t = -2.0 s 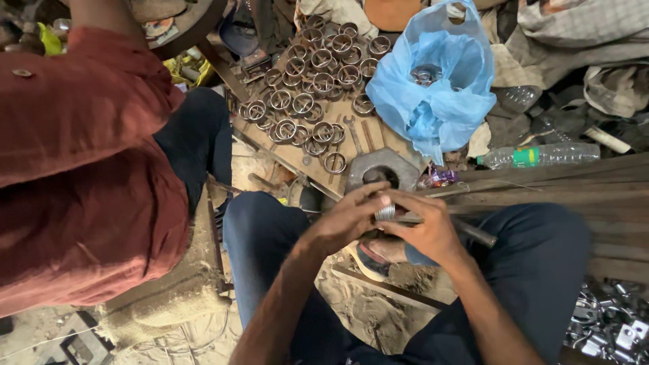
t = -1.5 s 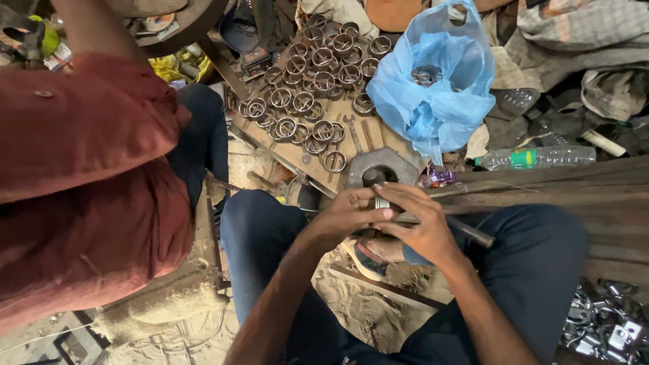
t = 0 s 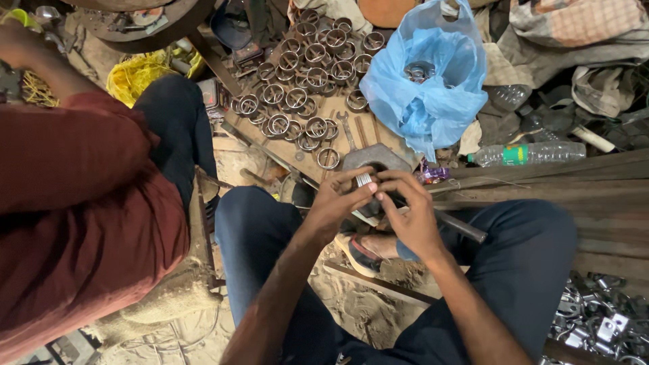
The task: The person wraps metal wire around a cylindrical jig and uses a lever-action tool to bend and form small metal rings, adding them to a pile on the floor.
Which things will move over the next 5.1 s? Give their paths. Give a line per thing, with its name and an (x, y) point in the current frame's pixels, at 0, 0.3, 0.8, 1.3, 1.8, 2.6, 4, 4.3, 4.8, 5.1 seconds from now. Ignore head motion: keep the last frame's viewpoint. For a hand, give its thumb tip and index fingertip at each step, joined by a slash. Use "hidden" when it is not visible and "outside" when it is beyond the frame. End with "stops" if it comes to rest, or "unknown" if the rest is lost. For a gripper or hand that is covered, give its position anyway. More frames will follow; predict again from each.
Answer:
stack of shiny metal rings: (363, 180) (362, 179) (365, 181) (377, 200) (378, 200) (374, 199) (355, 180) (354, 172) (363, 190) (367, 195)
left hand: (370, 188)/(371, 171) (370, 186)/(371, 169) (372, 189)/(375, 171) (382, 209)/(379, 182) (383, 208)/(383, 184) (377, 206)/(381, 189) (365, 193)/(360, 167) (365, 189)/(352, 153) (361, 183)/(372, 183) (365, 188)/(373, 191)
right hand: (381, 197)/(380, 187) (378, 196)/(379, 183) (376, 199)/(377, 183) (371, 224)/(369, 185) (374, 218)/(370, 186) (372, 218)/(368, 187) (377, 198)/(383, 165) (387, 189)/(389, 165) (373, 210)/(379, 172) (373, 213)/(378, 168)

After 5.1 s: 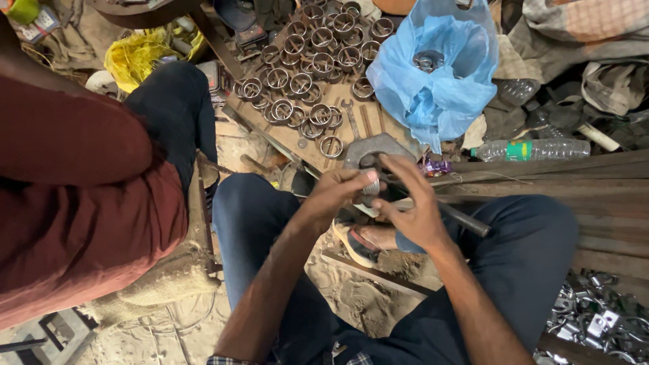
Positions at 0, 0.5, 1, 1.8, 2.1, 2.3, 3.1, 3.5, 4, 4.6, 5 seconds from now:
stack of shiny metal rings: (371, 185) (378, 190) (377, 186) (355, 149) (399, 67) (419, 51) hidden hidden hidden hidden hidden
single shiny metal ring: hidden hidden hidden (392, 162) (397, 167) (405, 159) (368, 174) (324, 166) (315, 163) (318, 159) (317, 157)
left hand: (370, 178)/(377, 181) (385, 201)/(377, 187) (383, 195)/(380, 181) (367, 154)/(362, 146) (413, 79)/(399, 63) (425, 61)/(417, 40) (363, 189)/(360, 181) (333, 180)/(325, 174) (321, 175)/(318, 170) (325, 172)/(321, 168) (326, 171)/(322, 167)
right hand: (377, 202)/(383, 157) (376, 209)/(376, 178) (372, 207)/(372, 169) (397, 173)/(399, 171) (410, 175)/(410, 175) (418, 162)/(418, 162) (403, 174)/(403, 160) (388, 128)/(392, 126) (395, 115)/(398, 111) (367, 120)/(370, 112) (364, 120)/(369, 113)

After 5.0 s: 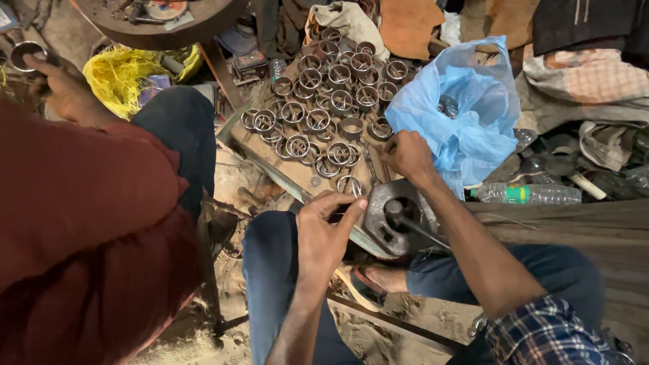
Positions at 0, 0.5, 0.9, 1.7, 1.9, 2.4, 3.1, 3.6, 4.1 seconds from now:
single shiny metal ring: (355, 190) (352, 189) (356, 188) (356, 188) (357, 189) (356, 188) (358, 201) (371, 231) (365, 227)
short rusty metal rod: hidden hidden hidden hidden hidden (387, 163) (400, 249) (379, 260) (382, 258)
left hand: (364, 204)/(358, 200) (361, 203)/(355, 199) (363, 204)/(357, 200) (363, 202)/(356, 199) (364, 202)/(358, 198) (353, 198)/(350, 192) (353, 209)/(349, 200) (366, 228)/(363, 222) (365, 233)/(359, 228)
right hand: (382, 155)/(386, 149) (386, 157)/(391, 147) (381, 156)/(386, 150) (383, 147)/(388, 144) (381, 146)/(378, 151) (383, 147)/(375, 151) (414, 261)/(399, 273) (388, 267)/(374, 275) (391, 277)/(395, 269)

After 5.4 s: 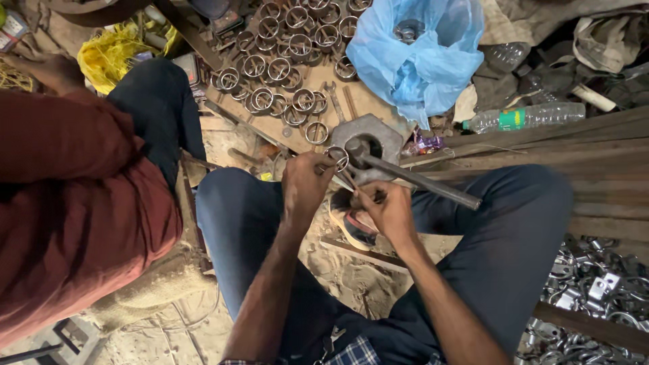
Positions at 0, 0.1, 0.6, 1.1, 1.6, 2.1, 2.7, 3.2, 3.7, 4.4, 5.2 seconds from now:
single shiny metal ring: (336, 158) (335, 159) (336, 158) (335, 160) (335, 159) (334, 160) (331, 160) (332, 162) (330, 164) (326, 162) (319, 162)
left hand: (336, 169)/(333, 161) (336, 168)/(332, 162) (338, 169)/(333, 162) (337, 168)/(333, 163) (337, 169)/(333, 163) (336, 169)/(333, 163) (335, 170)/(331, 164) (329, 166)/(325, 159) (327, 165)/(323, 159) (325, 163)/(321, 160) (319, 162)/(316, 155)
right hand: (359, 193)/(360, 192) (359, 192)/(360, 189) (360, 189)/(360, 186) (360, 190)/(359, 184) (356, 191)/(359, 181) (353, 184)/(355, 179) (346, 181)/(351, 177) (347, 185)/(352, 177) stops

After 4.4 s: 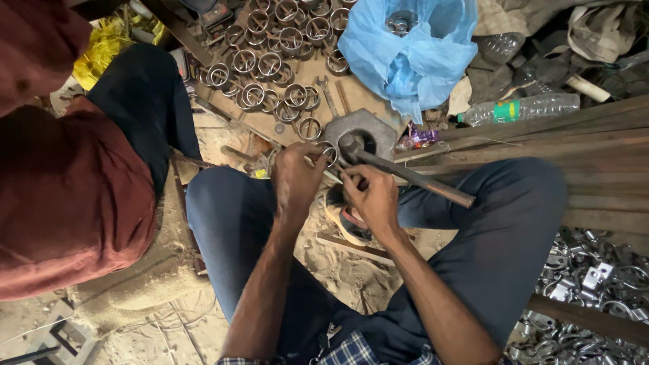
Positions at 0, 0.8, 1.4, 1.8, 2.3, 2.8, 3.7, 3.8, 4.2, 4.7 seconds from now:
single shiny metal ring: (324, 154) (317, 154) (313, 151) (299, 140) (247, 75) (222, 4) hidden hidden hidden hidden
left hand: (324, 155)/(319, 151) (317, 154)/(314, 147) (313, 153)/(309, 149) (295, 141)/(294, 135) (242, 73)/(239, 64) (222, 6)/outside (235, 24)/(230, 18) (236, 26)/(231, 19) (254, 19)/(248, 12) (347, 95)/(348, 95)
right hand: (343, 176)/(347, 170) (342, 177)/(347, 165) (344, 178)/(346, 167) (344, 184)/(345, 164) (352, 181)/(351, 160) (355, 174)/(355, 154) (356, 177)/(350, 159) (356, 176)/(351, 159) (355, 168)/(350, 154) (356, 190)/(347, 173)

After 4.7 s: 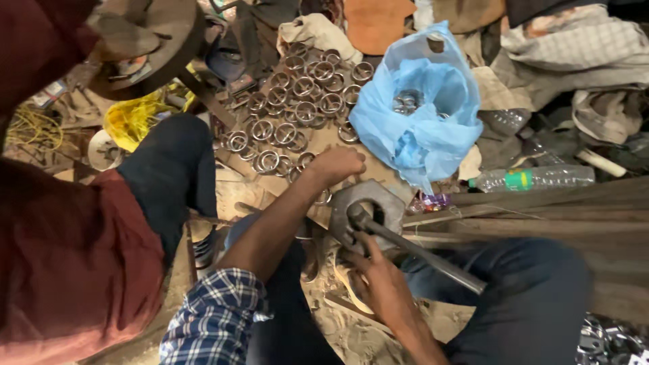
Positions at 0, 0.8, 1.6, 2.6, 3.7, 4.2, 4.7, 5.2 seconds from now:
short rusty metal rods: hidden hidden (353, 159) (362, 248) (357, 244) (355, 233) (358, 236) (363, 237)
left hand: (355, 171)/(356, 170) (378, 154)/(379, 145) (361, 149)/(353, 146) (351, 227)/(358, 229) (343, 227)/(362, 221) (347, 223)/(358, 214) (354, 228)/(365, 221) (359, 229)/(373, 225)
right hand: (354, 276)/(346, 257) (348, 267)/(345, 250) (341, 268)/(341, 253) (351, 304)/(355, 280) (362, 279)/(362, 263) (369, 274)/(370, 262) (364, 279)/(370, 264) (369, 282)/(377, 267)

